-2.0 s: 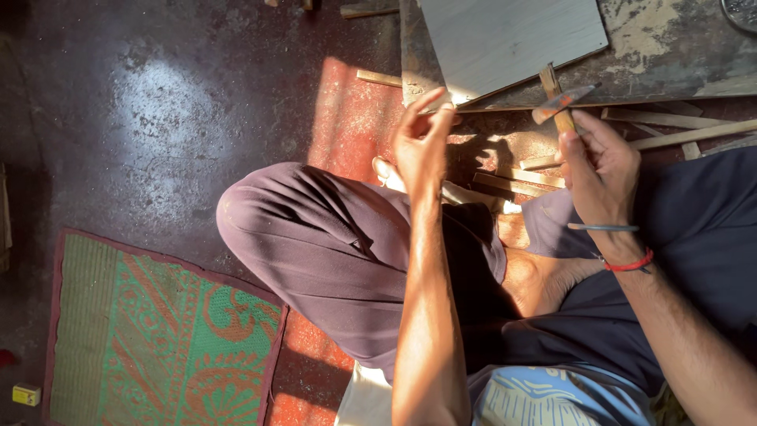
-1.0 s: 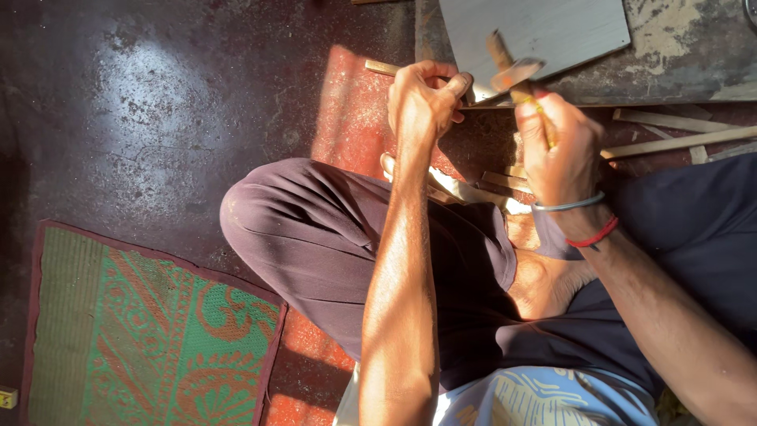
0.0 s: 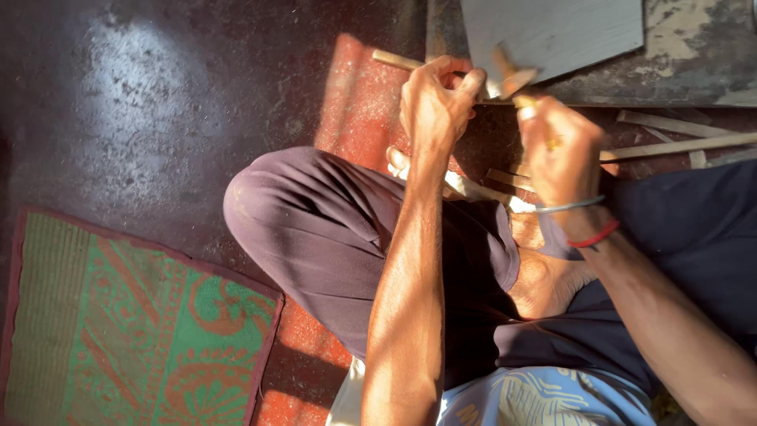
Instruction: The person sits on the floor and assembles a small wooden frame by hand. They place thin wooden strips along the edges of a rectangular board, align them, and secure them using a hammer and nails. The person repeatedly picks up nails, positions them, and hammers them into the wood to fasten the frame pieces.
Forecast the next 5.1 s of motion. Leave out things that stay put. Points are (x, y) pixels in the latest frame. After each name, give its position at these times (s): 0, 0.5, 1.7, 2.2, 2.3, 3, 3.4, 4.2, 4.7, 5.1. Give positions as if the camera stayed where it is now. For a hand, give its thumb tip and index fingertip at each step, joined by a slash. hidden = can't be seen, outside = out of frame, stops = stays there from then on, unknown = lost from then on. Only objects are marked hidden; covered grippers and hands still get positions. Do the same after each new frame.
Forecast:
small hammer with wooden handle: (525, 104) (545, 89) (521, 97) (516, 95) (542, 88) (519, 103) (520, 106) (516, 105) (543, 85) (664, 107)
pale rectangular board with frame strips: (551, 26) (551, 26) (551, 26) (551, 26) (551, 26) (551, 26) (551, 26) (551, 26) (551, 26) outside
left hand: (478, 74)/(468, 67) (475, 72)/(462, 63) (475, 70)/(463, 61) (476, 70)/(466, 64) (476, 71)/(465, 62) (478, 69)/(467, 62) (475, 67)/(470, 57) (484, 61)/(468, 55) (474, 63)/(463, 50) (525, 37)/(516, 39)
right hand: (532, 107)/(532, 114) (545, 101)/(549, 116) (529, 99)/(530, 99) (526, 102)/(525, 110) (546, 100)/(551, 117) (533, 97)/(538, 109) (530, 102)/(535, 114) (521, 98)/(531, 106) (547, 89)/(547, 101) (666, 113)/(640, 99)

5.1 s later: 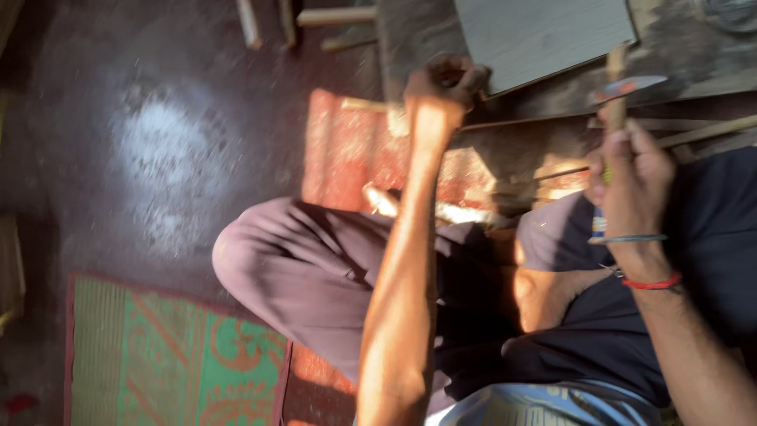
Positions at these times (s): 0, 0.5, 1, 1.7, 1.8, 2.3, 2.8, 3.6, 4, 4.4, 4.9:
small hammer with wooden handle: (615, 121) (540, 90) (570, 78) (511, 112) (511, 107) (512, 120) (693, 106) outside outside outside outside
left hand: (481, 70)/(476, 72) (486, 80)/(464, 50) (443, 70)/(418, 38) (337, 117)/(317, 101) (337, 118)/(317, 102) (343, 122)/(327, 106) (386, 119)/(370, 99) outside outside outside (637, 199)/(634, 206)
right hand: (615, 127)/(593, 115) (542, 109)/(549, 79) (564, 105)/(562, 73) (529, 119)/(535, 94) (512, 122)/(518, 102) (523, 129)/(526, 103) (695, 128)/(672, 116) outside outside/(755, 274) outside outside

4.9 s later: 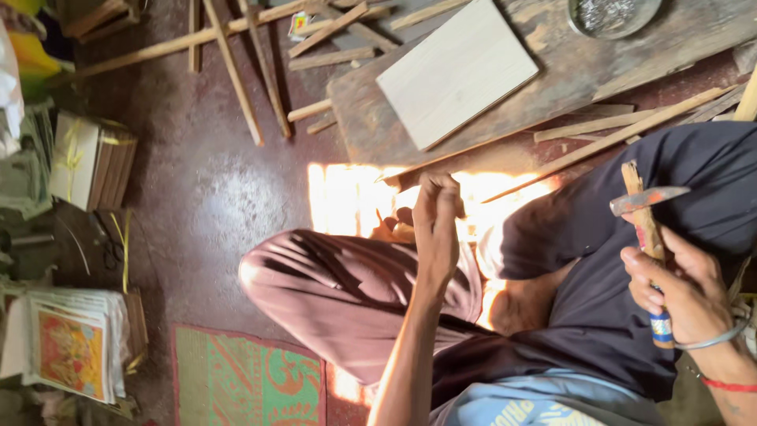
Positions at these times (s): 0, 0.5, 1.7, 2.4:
small hammer with wooden handle: (647, 237) (534, 293) (526, 165) (515, 139)
small metal nail: hidden (487, 318) (457, 122) (473, 133)
left hand: (455, 183)/(463, 188) (479, 323)/(482, 314) (454, 133)/(451, 127) (471, 146)/(459, 136)
right hand: (627, 258)/(619, 219) (508, 322)/(505, 275) (509, 183)/(514, 149) (508, 153)/(510, 134)

